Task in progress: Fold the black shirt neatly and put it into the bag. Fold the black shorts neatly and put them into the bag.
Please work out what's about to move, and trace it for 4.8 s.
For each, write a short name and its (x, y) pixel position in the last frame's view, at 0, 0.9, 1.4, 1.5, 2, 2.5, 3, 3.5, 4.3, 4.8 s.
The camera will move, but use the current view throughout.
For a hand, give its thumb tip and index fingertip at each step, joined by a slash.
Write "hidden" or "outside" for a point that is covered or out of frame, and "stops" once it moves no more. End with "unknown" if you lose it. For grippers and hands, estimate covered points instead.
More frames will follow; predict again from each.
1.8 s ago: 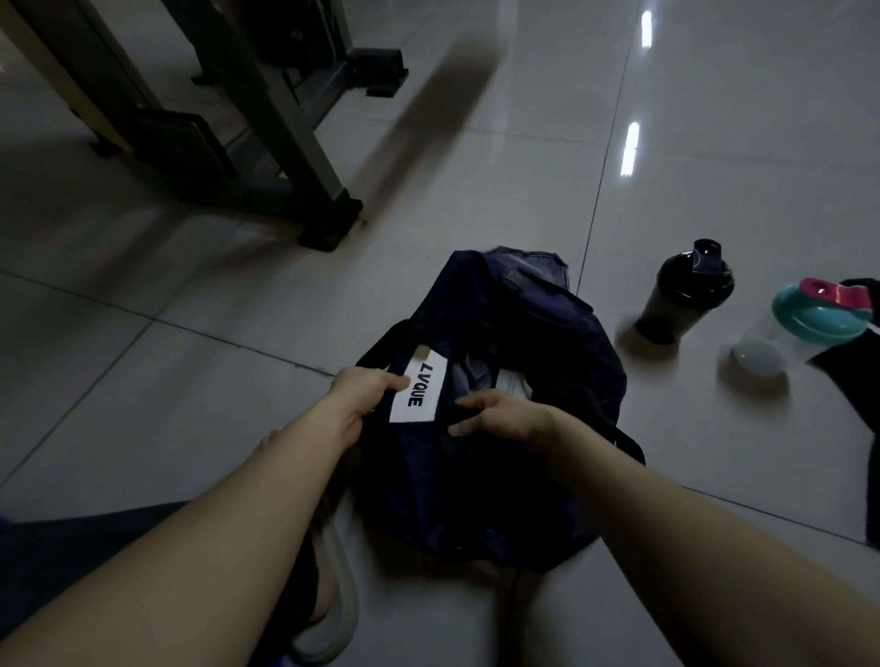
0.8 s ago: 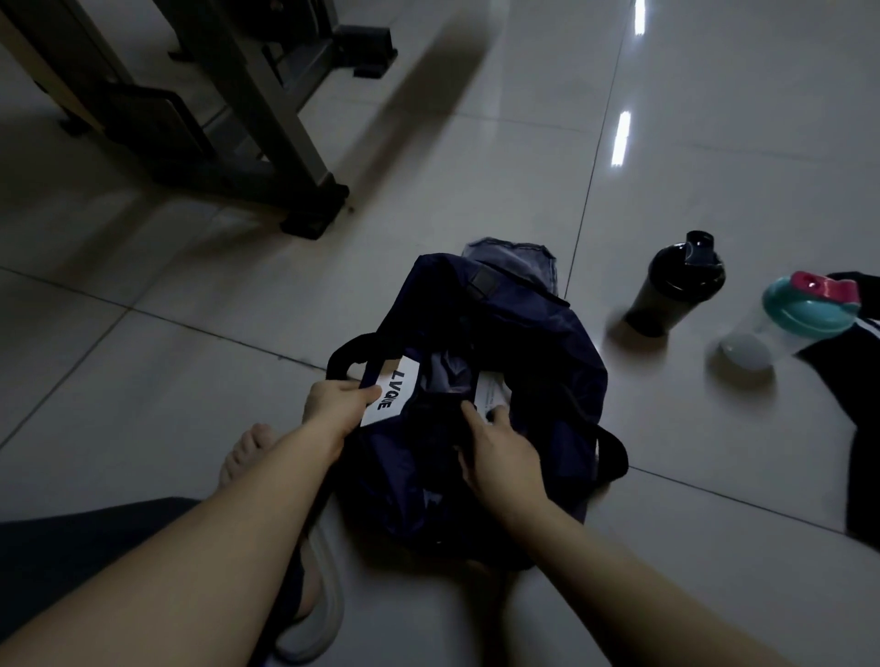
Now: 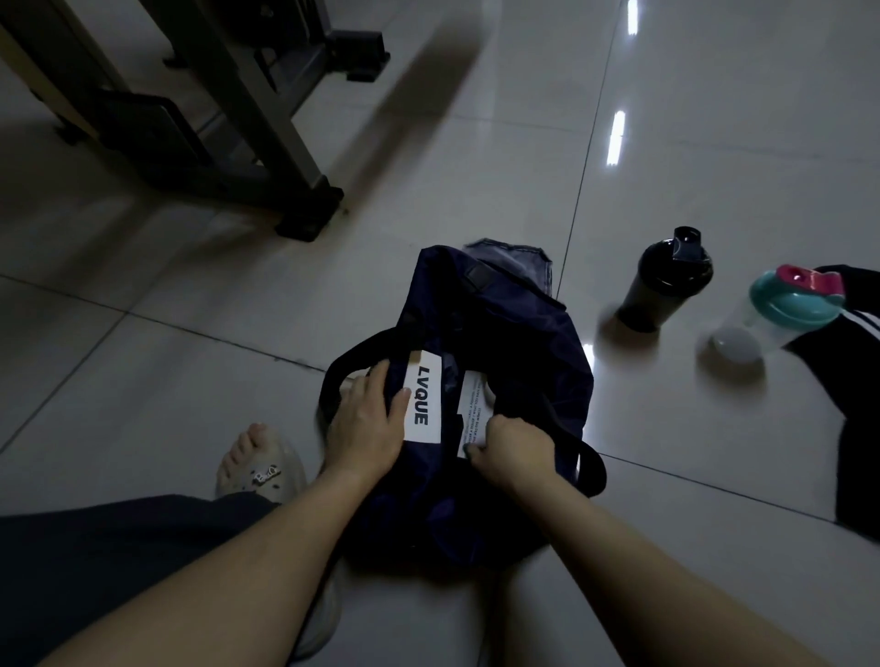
navy duffel bag: (465, 402) (529, 399) (546, 411) (547, 408) (511, 333) (534, 341) hidden hidden hidden hidden
black shorts with white stripes: (850, 378) (850, 378) (850, 378) (850, 378) (850, 378) (850, 378) (850, 378) (850, 378) outside hidden
left hand: (408, 386)/(385, 359) (491, 447)/(472, 387) (488, 443)/(483, 380) (480, 425)/(482, 371) (440, 344)/(436, 302) (459, 346)/(439, 308) (863, 362)/(843, 356) outside outside unknown
right hand: (469, 438)/(492, 435) (626, 419)/(627, 415) (636, 432)/(635, 415) (640, 441)/(642, 419) (621, 368)/(606, 370) (632, 361)/(627, 367) outside outside outside unknown

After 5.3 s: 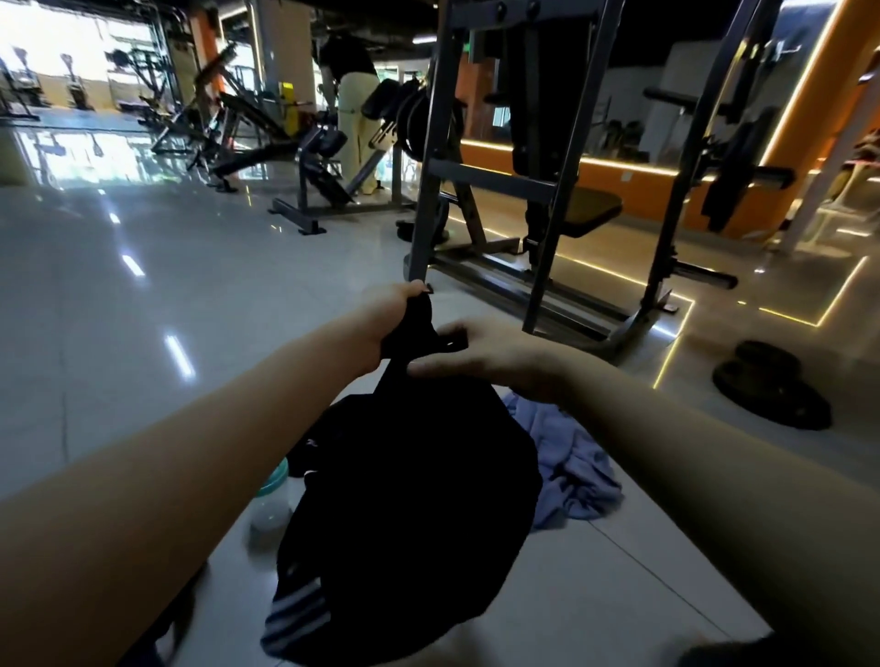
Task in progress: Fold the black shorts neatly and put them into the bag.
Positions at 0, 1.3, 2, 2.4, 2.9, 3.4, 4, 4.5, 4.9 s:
black shorts with white stripes: (413, 502) (428, 406) (396, 439) (458, 451) (441, 424) (449, 417) (477, 446) (477, 424) (475, 438)
left hand: (421, 284)/(423, 307) (369, 293)/(371, 291) (449, 293)/(452, 298) (393, 340)/(402, 339) (343, 329)/(344, 332) (348, 329)/(350, 329) (358, 353)/(374, 355) (389, 330)/(407, 314) (399, 335)/(395, 355)
right hand: (419, 361)/(421, 363) (577, 322)/(573, 326) (441, 359)/(442, 365) (547, 317)/(539, 323) (572, 322)/(568, 329) (556, 308)/(562, 315) (592, 331)/(604, 329) (611, 333)/(618, 335) (607, 342)/(603, 337)

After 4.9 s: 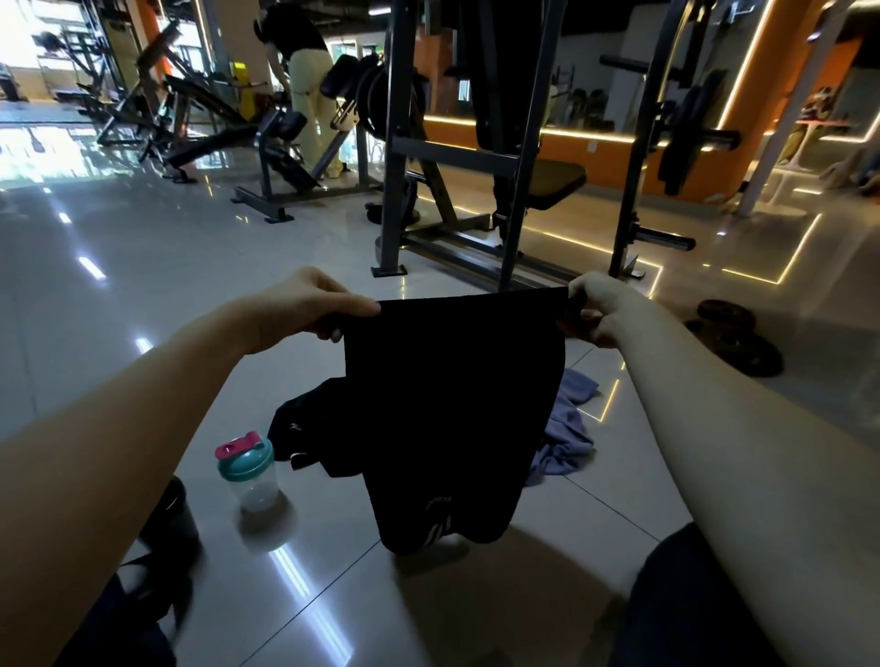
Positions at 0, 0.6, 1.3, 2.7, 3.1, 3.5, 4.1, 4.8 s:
black shorts with white stripes: (451, 406) (407, 404) (401, 400) (370, 368) (382, 440) outside outside outside
left hand: (365, 309)/(364, 329) (296, 291)/(295, 290) (293, 291)/(289, 284) (270, 276)/(281, 264) (260, 428)/(283, 422) outside outside outside
right hand: (562, 304)/(559, 299) (537, 292)/(510, 284) (514, 287)/(512, 285) (478, 273)/(466, 274) (497, 400)/(492, 404) (524, 658)/outside outside outside

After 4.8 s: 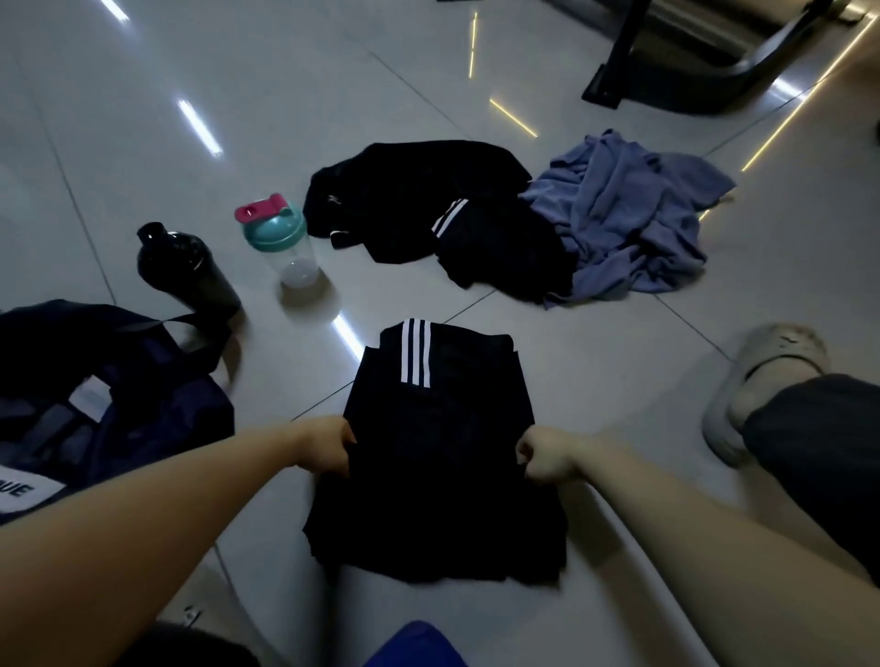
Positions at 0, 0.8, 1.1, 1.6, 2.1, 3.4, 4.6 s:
black shorts with white stripes: (437, 457) (441, 458) (440, 453) (439, 466) (438, 462) (442, 446) (449, 436)
left hand: (341, 468)/(342, 467) (407, 366)/(387, 368) (395, 361)/(387, 361) (391, 401)/(383, 400) (367, 381)/(365, 364) (385, 380)/(379, 375) (349, 346)/(347, 341)
right hand: (536, 469)/(537, 469) (486, 374)/(507, 378) (503, 381)/(517, 372) (513, 408)/(505, 388) (522, 378)/(506, 367) (535, 360)/(512, 345) (545, 346)/(526, 338)

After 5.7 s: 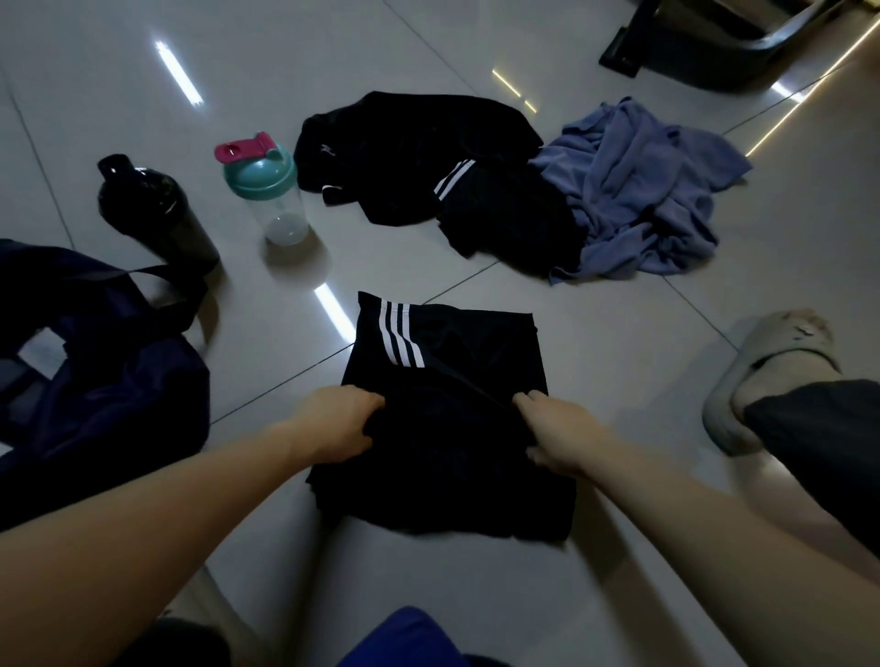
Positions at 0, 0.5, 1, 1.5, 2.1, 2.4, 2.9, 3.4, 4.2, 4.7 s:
black shorts with white stripes: (447, 419) (448, 454) (447, 468) (448, 474) (444, 473) (444, 454) (446, 435) (468, 244) (522, 189) (494, 206)
left hand: (373, 434)/(377, 415) (334, 542)/(352, 532) (404, 481)/(393, 474) (380, 529)/(371, 533) (384, 328)/(350, 320) (386, 318)/(376, 313) (394, 304)/(391, 284) (390, 67)/(375, 55) outside outside
right hand: (529, 450)/(520, 411) (548, 582)/(549, 566) (487, 487)/(499, 470) (502, 527)/(503, 530) (520, 341)/(535, 336) (510, 325)/(530, 336) (507, 319)/(521, 306) (606, 138)/(600, 126) outside (733, 40)/(690, 50)

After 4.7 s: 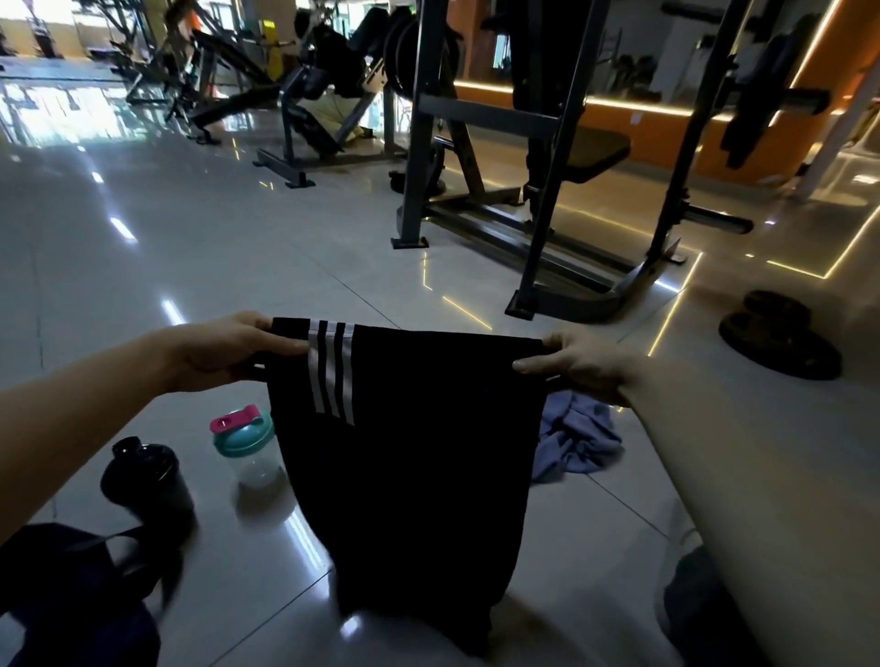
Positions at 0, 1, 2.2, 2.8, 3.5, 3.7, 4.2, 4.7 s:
black shorts with white stripes: (410, 468) (423, 434) (440, 416) (438, 433) (411, 556) (405, 554) (411, 545) (417, 591)
left hand: (303, 353)/(317, 356) (311, 327)/(320, 315) (309, 315)/(318, 307) (252, 292)/(288, 275) (267, 382)/(279, 381) (307, 410)/(310, 402) (316, 450)/(324, 441) (323, 633)/(335, 620)
right hand: (522, 371)/(509, 368) (561, 342)/(545, 327) (582, 283)/(566, 316) (628, 268)/(581, 269) (531, 364)/(528, 384) (495, 394)/(499, 403) (477, 432)/(475, 439) (525, 580)/(519, 584)

